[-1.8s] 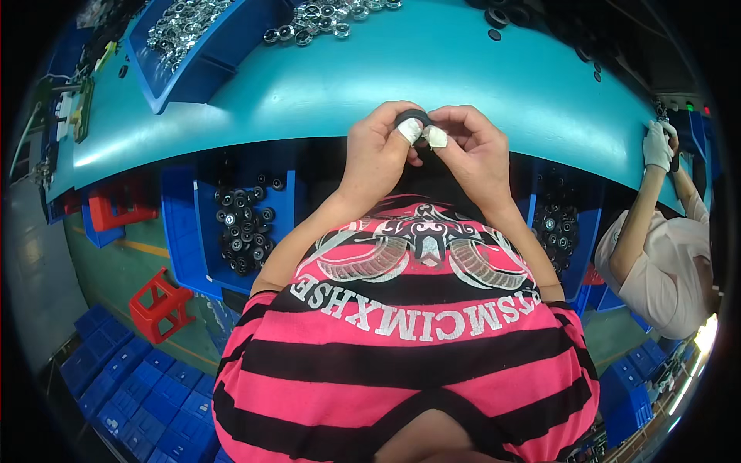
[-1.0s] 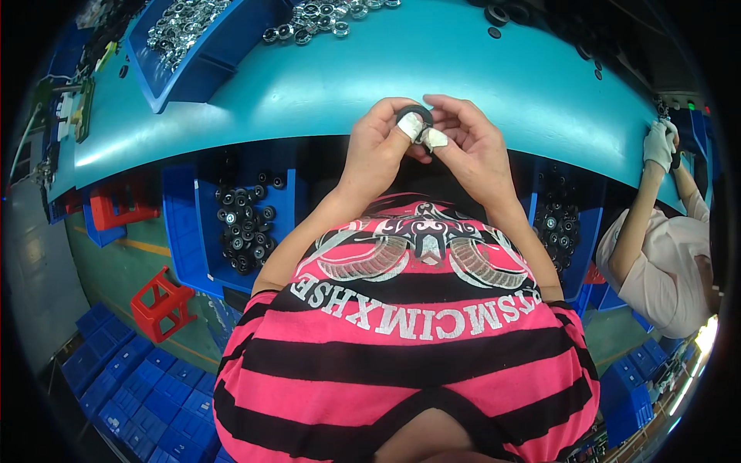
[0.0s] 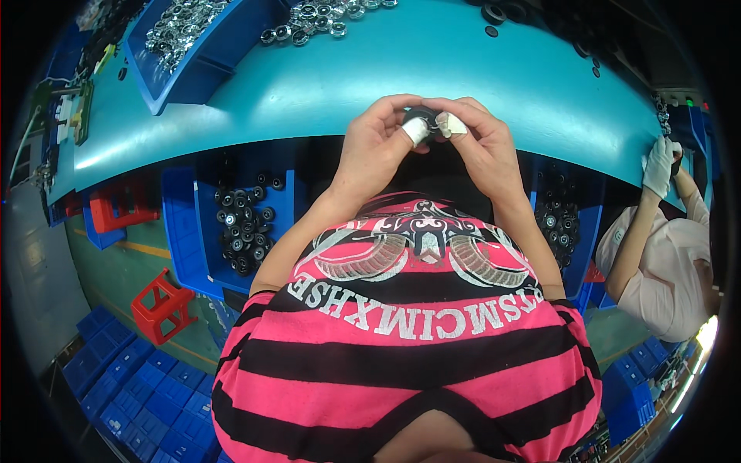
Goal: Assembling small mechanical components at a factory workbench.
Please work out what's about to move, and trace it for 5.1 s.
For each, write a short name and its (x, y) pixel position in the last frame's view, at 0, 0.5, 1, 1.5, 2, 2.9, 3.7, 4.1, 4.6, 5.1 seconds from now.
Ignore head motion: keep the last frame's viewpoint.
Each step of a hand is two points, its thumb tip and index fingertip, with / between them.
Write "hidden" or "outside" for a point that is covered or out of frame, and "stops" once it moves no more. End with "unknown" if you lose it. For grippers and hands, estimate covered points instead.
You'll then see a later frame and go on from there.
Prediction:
black rubber tire: hidden hidden hidden hidden hidden hidden (480, 21) (382, 120) (397, 125) (408, 126)
chrome wheel hub: hidden hidden hidden hidden hidden hidden hidden hidden (416, 10) (448, 123)
left hand: (422, 126)/(421, 105) (417, 125)/(417, 109) (432, 133)/(427, 95) (424, 127)/(423, 102) (430, 138)/(425, 94) (417, 147)/(417, 110) (380, 149)/(391, 122) (347, 105)/(401, 102) (360, 105)/(418, 107) (379, 110)/(422, 108)
right hand: (440, 128)/(428, 106) (435, 136)/(432, 109) (450, 117)/(442, 97) (441, 130)/(432, 108) (447, 115)/(432, 104) (428, 134)/(421, 118) (487, 44)/(487, 27) (416, 52)/(409, 32) (400, 37)/(398, 14) (449, 141)/(440, 103)

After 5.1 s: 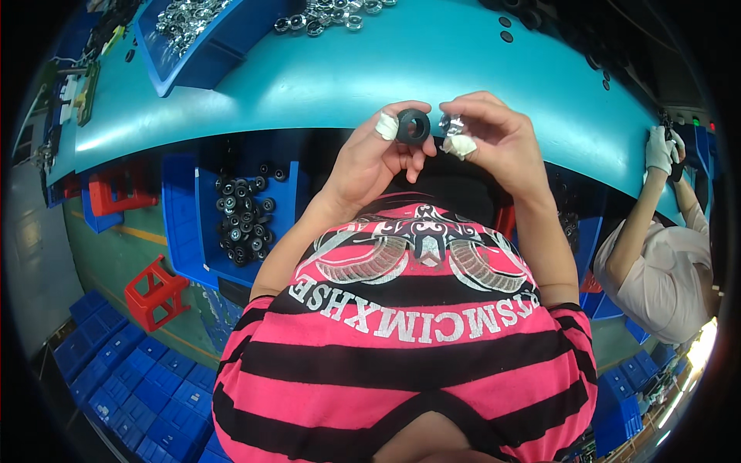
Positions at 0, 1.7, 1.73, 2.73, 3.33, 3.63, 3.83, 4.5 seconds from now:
chrome wheel hub: (452, 126) hidden hidden (414, 127) (419, 122) (418, 120) (420, 123) hidden
left hand: (384, 110)/(426, 110) (419, 130)/(428, 116) (421, 131)/(428, 116) (419, 125)/(423, 112) (418, 117)/(428, 107) (418, 122)/(427, 108) (425, 126)/(428, 107) (421, 130)/(426, 114)
right hand: (452, 144)/(445, 106) (429, 148)/(422, 125) (426, 149)/(419, 123) (426, 146)/(423, 121) (434, 139)/(430, 118) (435, 136)/(431, 117) (438, 133)/(436, 112) (436, 142)/(430, 111)

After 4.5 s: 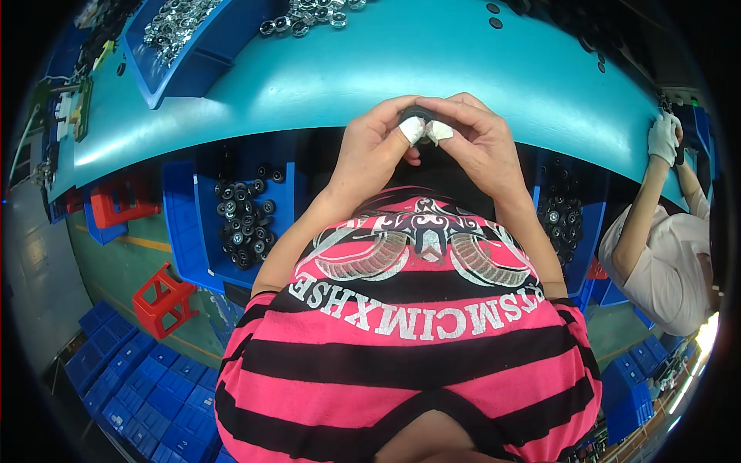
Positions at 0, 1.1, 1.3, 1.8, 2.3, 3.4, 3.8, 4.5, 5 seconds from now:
black rubber tire: (417, 118) (420, 113) (417, 112) (408, 114) (410, 112) (408, 117) (421, 114) (421, 118) (241, 211)
left hand: (416, 123)/(421, 106) (428, 126)/(426, 94) (426, 125)/(425, 95) (408, 119)/(409, 104) (411, 118)/(411, 105) (405, 119)/(410, 106) (416, 127)/(417, 104) (427, 142)/(418, 99) (252, 219)/(238, 198)
right hand: (432, 134)/(424, 104) (438, 121)/(433, 99) (437, 125)/(432, 100) (422, 137)/(418, 103) (427, 129)/(424, 97) (430, 134)/(424, 105) (441, 125)/(431, 100) (442, 111)/(426, 102) (544, 22)/(551, 9)

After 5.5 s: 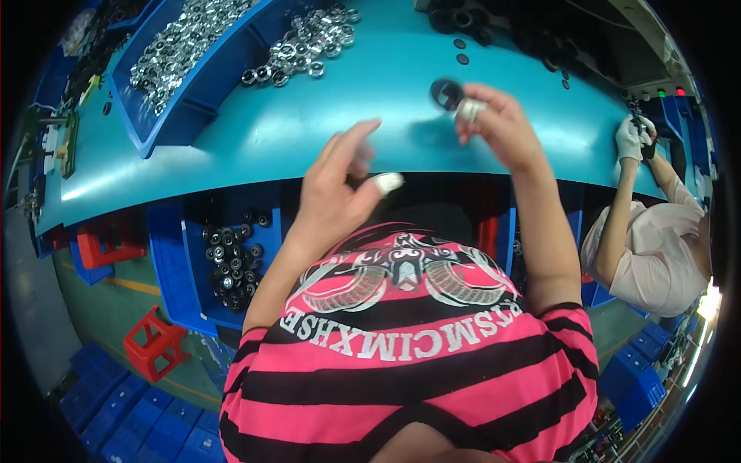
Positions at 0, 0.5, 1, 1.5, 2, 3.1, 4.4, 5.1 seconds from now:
black rubber tire: (447, 94) (387, 157) (352, 158) (357, 157) (362, 158) (390, 159) (382, 157) (381, 151)
chrome wheel hub: hidden hidden hidden (360, 40) (413, 151) (400, 166) (386, 162) (395, 154)
left hand: (385, 179)/(374, 130) (397, 177)/(389, 140) (320, 148)/(372, 144) (322, 145)/(374, 142) (327, 151)/(363, 136) (376, 167)/(388, 144) (386, 158)/(389, 144) (386, 151)/(391, 138)
right hand: (467, 111)/(450, 94) (410, 163)/(386, 155) (344, 62)/(339, 38) (339, 66)/(335, 48) (408, 166)/(406, 134) (405, 182)/(407, 157) (397, 176)/(393, 153) (402, 168)/(390, 148)

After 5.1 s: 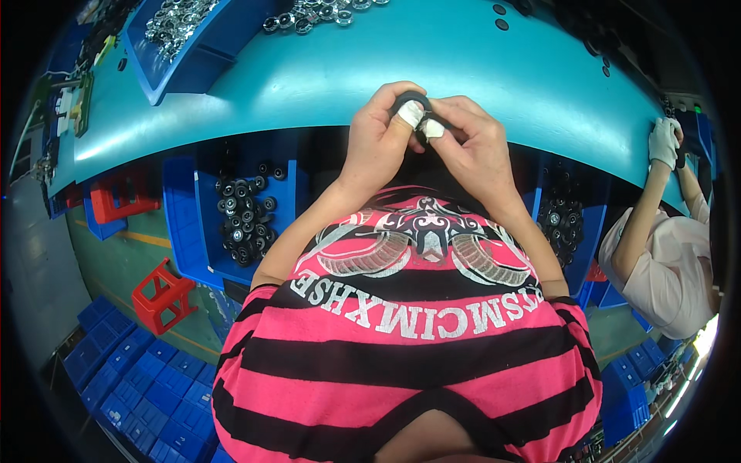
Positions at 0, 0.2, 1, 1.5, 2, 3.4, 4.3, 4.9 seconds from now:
black rubber tire: (412, 108) (430, 107) (422, 112) (418, 109) (421, 105) (417, 108) (419, 114) (432, 110)
left hand: (417, 109)/(423, 96) (422, 114)/(427, 95) (425, 119)/(426, 99) (422, 116)/(426, 92) (424, 115)/(424, 93) (418, 110)/(422, 90) (424, 118)/(422, 98) (437, 132)/(430, 89)
right hand: (434, 128)/(423, 105) (452, 118)/(440, 95) (438, 122)/(434, 101) (435, 123)/(430, 98) (441, 120)/(435, 96) (434, 129)/(432, 100) (438, 131)/(430, 101) (456, 112)/(442, 94)

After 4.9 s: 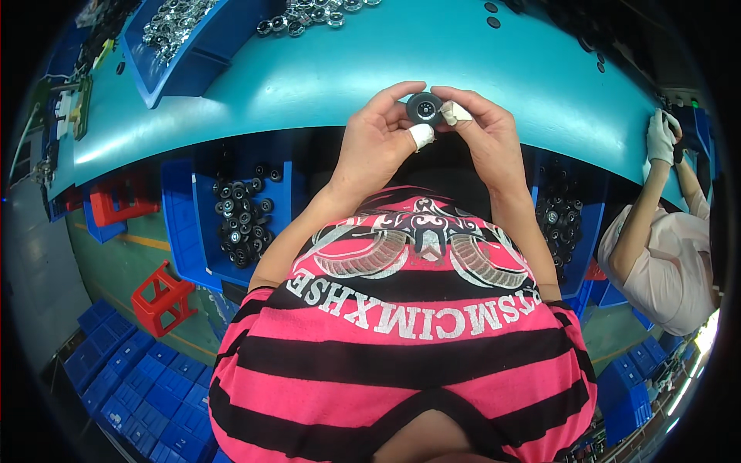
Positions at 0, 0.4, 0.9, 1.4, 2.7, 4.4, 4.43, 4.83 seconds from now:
black rubber tire: (425, 109) (416, 110) (239, 208) hidden hidden hidden hidden hidden
black rubber tire: hidden hidden (545, 16) (409, 105) (371, 106) (397, 108) (397, 108) (391, 108)
chrome wheel hub: hidden hidden hidden hidden (392, 8) (407, 114) (407, 114) (393, 112)
left hand: (430, 131)/(422, 88) (421, 132)/(411, 93) (249, 214)/(234, 193) (419, 137)/(408, 79) (336, 103)/(381, 86) (381, 117)/(400, 92) (383, 118)/(400, 93) (390, 111)/(402, 92)
right hand: (449, 111)/(434, 94) (442, 109)/(427, 97) (539, 21)/(549, 10) (433, 111)/(416, 109) (377, 43)/(373, 23) (410, 126)/(417, 102) (411, 128)/(417, 104) (414, 129)/(408, 103)

